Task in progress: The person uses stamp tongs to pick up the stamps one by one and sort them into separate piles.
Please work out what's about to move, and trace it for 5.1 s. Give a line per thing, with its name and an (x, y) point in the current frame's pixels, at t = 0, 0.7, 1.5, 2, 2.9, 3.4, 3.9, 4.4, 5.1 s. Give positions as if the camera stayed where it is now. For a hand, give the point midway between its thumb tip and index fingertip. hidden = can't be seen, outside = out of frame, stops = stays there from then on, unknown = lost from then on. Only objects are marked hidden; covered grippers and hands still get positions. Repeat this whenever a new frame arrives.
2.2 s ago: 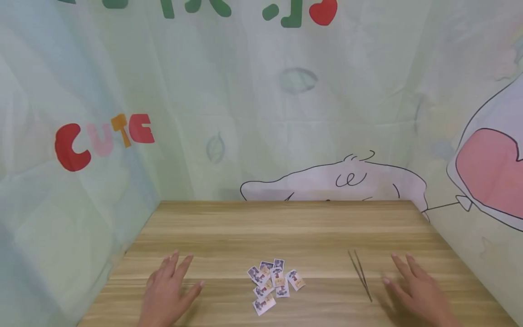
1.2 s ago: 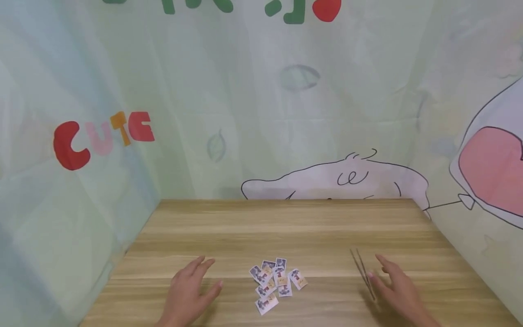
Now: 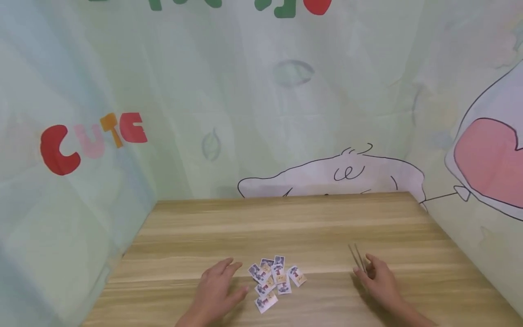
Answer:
metal stamp tongs: (361, 266) (361, 265) (361, 265) (359, 264) (355, 261) (354, 257) (352, 255) (349, 258) (344, 266)
left hand: (235, 273) (250, 281) (254, 285) (260, 290) (267, 296) (268, 296) (270, 296) (274, 298) (276, 298)
right hand: (350, 259) (350, 260) (348, 261) (346, 262) (346, 263) (346, 258) (343, 258) (340, 259) (337, 267)

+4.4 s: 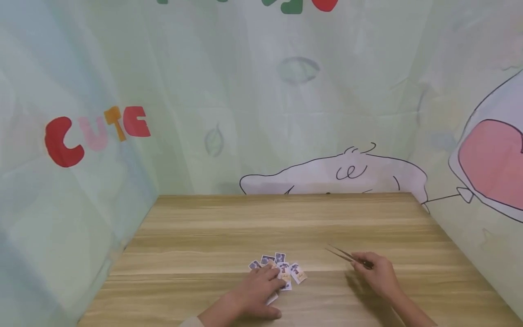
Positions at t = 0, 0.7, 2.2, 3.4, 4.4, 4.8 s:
metal stamp tongs: (350, 257) (345, 264) (330, 280) (327, 285) (326, 280) (330, 283)
left hand: (274, 294) (276, 295) (284, 294) stops
right hand: (341, 257) (338, 265) (322, 279) (320, 284) (321, 281) (325, 283)

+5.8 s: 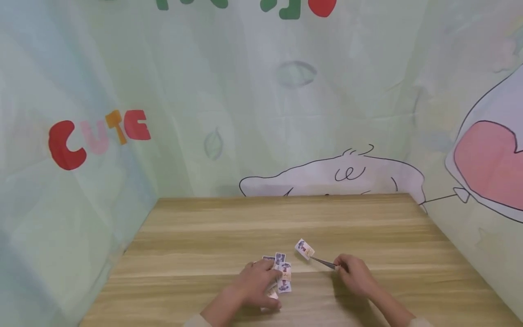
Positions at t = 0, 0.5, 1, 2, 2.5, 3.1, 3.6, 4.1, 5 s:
metal stamp tongs: (328, 264) (321, 254) (314, 248) (297, 238) (290, 236) (287, 236) (287, 236) (287, 235) (293, 246)
white and orange stamp: (305, 250) (299, 240) (292, 234) (278, 226) (270, 224) stops
right hand: (324, 266) (317, 256) (309, 250) (293, 240) (285, 238) (281, 238) (281, 238) (282, 238) (288, 247)

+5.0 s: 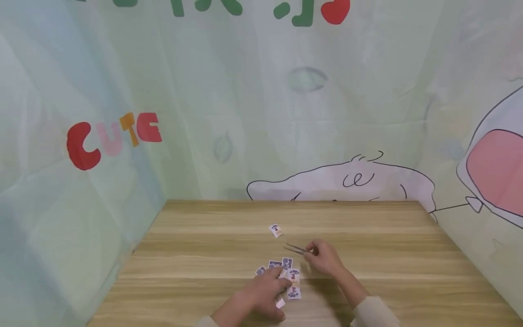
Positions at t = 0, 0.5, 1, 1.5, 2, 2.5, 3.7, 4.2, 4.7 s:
metal stamp tongs: (301, 251) (307, 257) (310, 264) (312, 266) (311, 268) (313, 270) (320, 269) (325, 267) (327, 267)
white and orange stamp: (294, 278) (294, 278) (294, 278) (294, 278) (294, 278) (293, 279) (296, 275) (299, 269) (301, 268)
right hand: (295, 251) (299, 258) (304, 264) (308, 264) (308, 266) (307, 269) (315, 268) (319, 266) (321, 266)

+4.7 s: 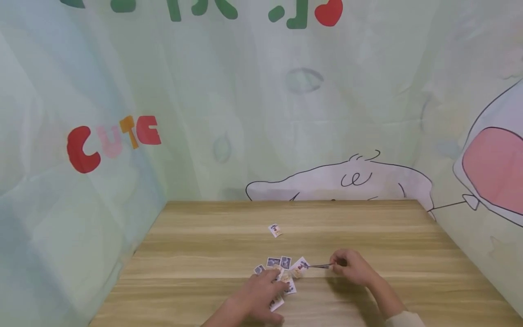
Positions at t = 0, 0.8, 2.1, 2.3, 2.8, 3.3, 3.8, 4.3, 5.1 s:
metal stamp tongs: (325, 266) (321, 257) (306, 241) (305, 239) (301, 234) (297, 235) (297, 236) (299, 237) (310, 248)
white and orange stamp: (299, 267) (296, 254) (285, 238) (284, 235) (280, 229) stops
left hand: (277, 300) (272, 300) (270, 298) (270, 298) (270, 297) (270, 297) (270, 298) (270, 298) (267, 290)
right hand: (319, 265) (315, 258) (303, 243) (301, 241) (296, 235) (292, 236) (292, 237) (295, 238) (305, 251)

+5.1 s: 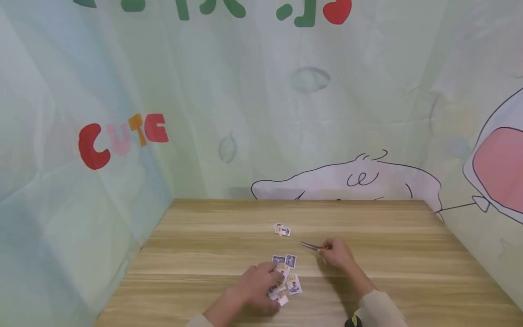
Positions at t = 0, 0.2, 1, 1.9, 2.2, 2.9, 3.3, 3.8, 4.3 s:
metal stamp tongs: (315, 247) (316, 251) (316, 261) (312, 263) (311, 263) (310, 262) (310, 262) (315, 262) (329, 262)
dark blue stamp: (291, 261) (291, 261) (291, 261) (291, 261) (291, 261) (291, 260) (291, 259) (297, 258) (308, 258)
left hand: (272, 288) (273, 283) (275, 275) stops
right hand: (310, 250) (312, 254) (313, 261) (309, 264) (306, 263) (305, 262) (306, 262) (312, 263) (323, 263)

